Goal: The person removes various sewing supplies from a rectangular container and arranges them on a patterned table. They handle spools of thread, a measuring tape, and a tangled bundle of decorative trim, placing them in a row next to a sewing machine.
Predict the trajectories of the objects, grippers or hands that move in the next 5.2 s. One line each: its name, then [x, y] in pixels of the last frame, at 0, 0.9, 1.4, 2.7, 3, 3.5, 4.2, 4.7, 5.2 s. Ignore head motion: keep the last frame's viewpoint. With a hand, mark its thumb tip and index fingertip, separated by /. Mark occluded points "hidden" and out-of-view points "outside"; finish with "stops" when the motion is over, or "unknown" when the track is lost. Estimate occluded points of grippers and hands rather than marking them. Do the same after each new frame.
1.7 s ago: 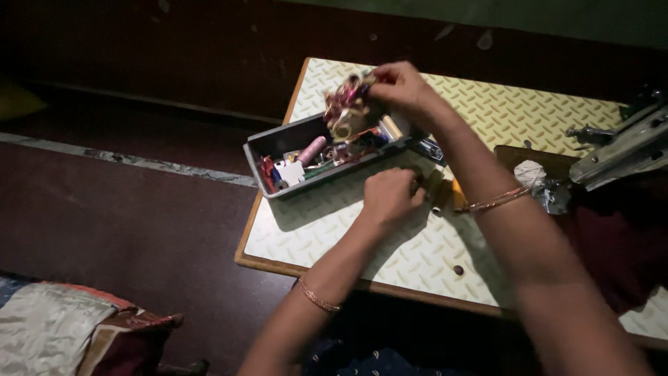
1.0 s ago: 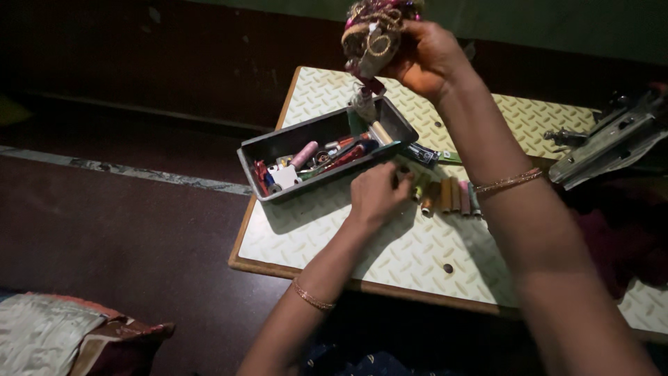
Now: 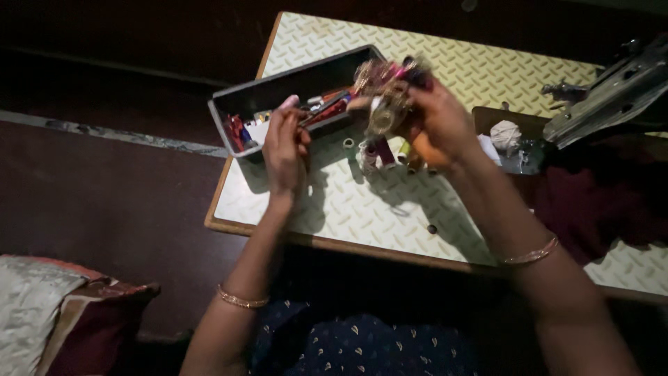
tangled bundle of decorative trim: [388, 94] [335, 161] [332, 152] hidden [310, 155] stops
bright pink thread spool: [397, 71] [353, 180] [368, 163] [423, 112] [382, 147] stops
loose hank of white cord: hidden [356, 192] [375, 173] [350, 77] [360, 79] [438, 77] [655, 1] [517, 92] [440, 135]
left hand: [291, 117]/[299, 101] [328, 173]/[336, 157] [332, 164]/[331, 152] [341, 83]/[353, 82] [354, 87]/[361, 82] [373, 105]/[381, 94] [387, 128]/[393, 136] [411, 109]/[411, 119] [448, 114]/[449, 135]
right hand: [410, 89]/[399, 77] [378, 175]/[365, 165] [386, 168]/[381, 159] [443, 105]/[436, 101] [391, 142]/[393, 123] [438, 88]/[439, 79] [644, 16]/[659, 6] [516, 104]/[508, 94] [451, 127]/[448, 114]

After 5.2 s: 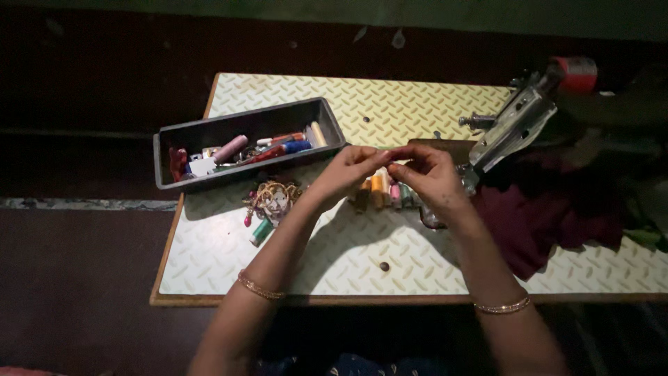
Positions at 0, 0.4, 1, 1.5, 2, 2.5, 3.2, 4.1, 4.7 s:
loose hank of white cord: [384, 173] [413, 183] [419, 184] [414, 184] [460, 190] [441, 188] hidden [408, 160] [425, 185]
ball of white string: hidden hidden hidden hidden [447, 164] [402, 142] [388, 159] [395, 159] [396, 170]
left hand: [386, 155]/[392, 173] [361, 140]/[384, 161] [376, 162]/[379, 162] [382, 159]/[380, 163] [454, 167]/[455, 141] [397, 143]/[396, 120] [398, 172]/[398, 139] [387, 158]/[394, 143] [393, 166]/[403, 152]
right hand: [392, 166]/[388, 154] [414, 150]/[412, 146] [417, 161]/[414, 153] [418, 154]/[421, 150] [546, 145]/[550, 139] [460, 147]/[462, 145] [407, 155]/[408, 148] [410, 163]/[409, 154] [423, 130]/[421, 135]

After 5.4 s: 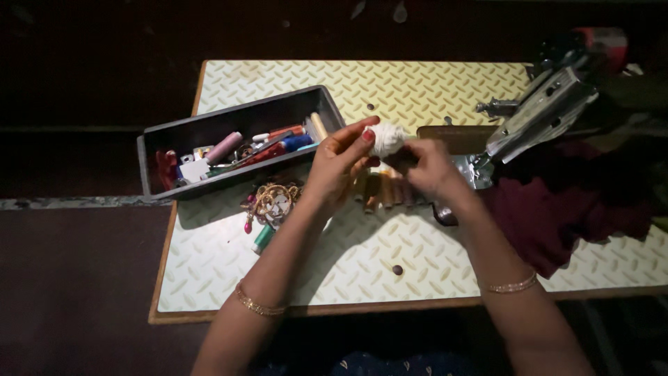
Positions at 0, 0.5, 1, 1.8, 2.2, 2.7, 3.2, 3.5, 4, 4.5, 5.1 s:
loose hank of white cord: hidden hidden hidden [411, 159] [458, 130] [466, 153] [426, 152] [431, 147] [431, 149] [405, 161] [392, 160]
ball of white string: [384, 140] [380, 151] [381, 143] [367, 134] [336, 118] [225, 96] [302, 99] [372, 128] [368, 126] [383, 161] [395, 163]
left hand: [368, 136]/[377, 121] [383, 152]/[380, 134] [374, 144]/[374, 127] [367, 134]/[370, 120] [336, 124]/[337, 111] [221, 101]/[211, 87] [300, 103]/[292, 88] [368, 132]/[368, 114] [364, 134]/[364, 115] [394, 170]/[389, 139] [392, 169]/[400, 143]
right hand: [395, 165]/[385, 153] [392, 150]/[395, 149] [392, 164]/[385, 154] [400, 168]/[394, 147] [485, 117]/[483, 113] [483, 112]/[470, 118] [435, 126]/[444, 116] [389, 159]/[382, 143] [382, 165]/[374, 157] [411, 143]/[409, 144] [406, 148]/[405, 142]

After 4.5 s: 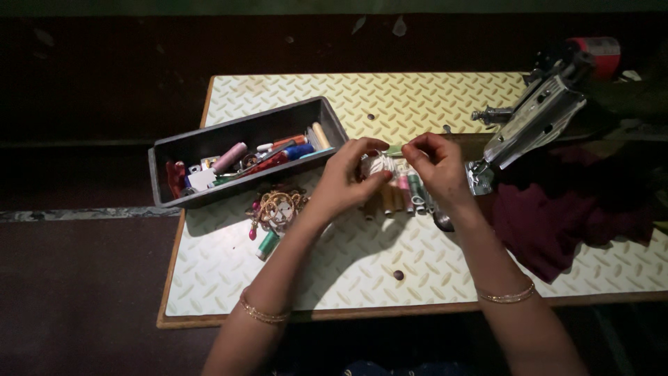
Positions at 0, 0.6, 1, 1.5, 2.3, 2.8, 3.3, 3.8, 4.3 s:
loose hank of white cord: [402, 167] [389, 166] [380, 165] hidden hidden [427, 197] hidden hidden hidden
ball of white string: [380, 167] [391, 168] [370, 145] [381, 170] [376, 154] [298, 115] [331, 122] [384, 154] [381, 166]
left hand: [391, 175]/[385, 145] [388, 174]/[396, 149] [370, 148]/[365, 128] [387, 175]/[381, 150] [369, 157]/[372, 138] [285, 114]/[289, 108] [327, 124]/[327, 113] [380, 158]/[384, 136] [388, 177]/[377, 148]
right hand: [407, 149]/[406, 150] [403, 154]/[402, 148] [389, 179]/[383, 178] [400, 158]/[402, 156] [398, 173]/[387, 160] [445, 128]/[445, 124] [427, 144]/[434, 121] [398, 160]/[392, 155] [398, 158]/[401, 157]

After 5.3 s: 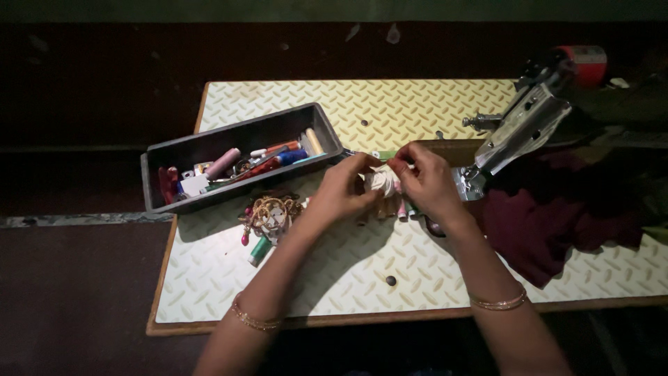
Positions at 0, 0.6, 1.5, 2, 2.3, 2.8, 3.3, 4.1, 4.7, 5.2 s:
ball of white string: [382, 181] [364, 149] [356, 145] [378, 179] [377, 173] [385, 160] [386, 162] [371, 169] [375, 173] [376, 182]
left hand: [379, 192]/[377, 161] [358, 156]/[358, 134] [347, 149]/[346, 131] [358, 177]/[375, 165] [362, 174]/[373, 157] [370, 168]/[369, 157] [373, 169]/[371, 159] [369, 184]/[370, 169] [365, 180]/[364, 172] [369, 178]/[364, 171]
right hand: [390, 161]/[400, 160] [381, 186]/[376, 179] [372, 186]/[373, 183] [394, 159]/[392, 158] [398, 156]/[393, 158] [403, 154]/[398, 148] [404, 156]/[402, 145] [384, 168]/[381, 162] [387, 163]/[385, 158] [382, 172]/[376, 166]

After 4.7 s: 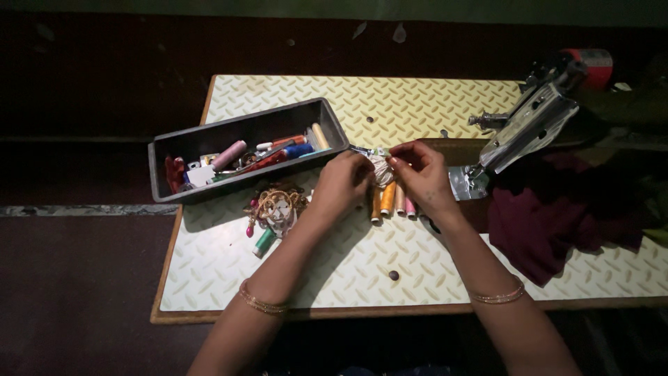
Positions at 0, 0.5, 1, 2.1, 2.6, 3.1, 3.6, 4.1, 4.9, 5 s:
ball of white string: [381, 170] [381, 178] [382, 181] [386, 185] [380, 173] [369, 160] [382, 171] [382, 172] stops
left hand: [370, 176]/[370, 168] [375, 175]/[369, 168] [374, 173]/[369, 165] [382, 180]/[377, 164] [387, 187]/[379, 159] [376, 164]/[360, 148] [377, 183]/[375, 156] [373, 173]/[373, 166] stops
right hand: [393, 160]/[391, 155] [388, 169]/[382, 162] [381, 168]/[379, 154] [391, 172]/[391, 165] [409, 155]/[408, 153] [412, 152]/[413, 150] [391, 161]/[390, 158] [391, 163]/[391, 161] [389, 170]/[385, 163] [389, 171]/[382, 163]

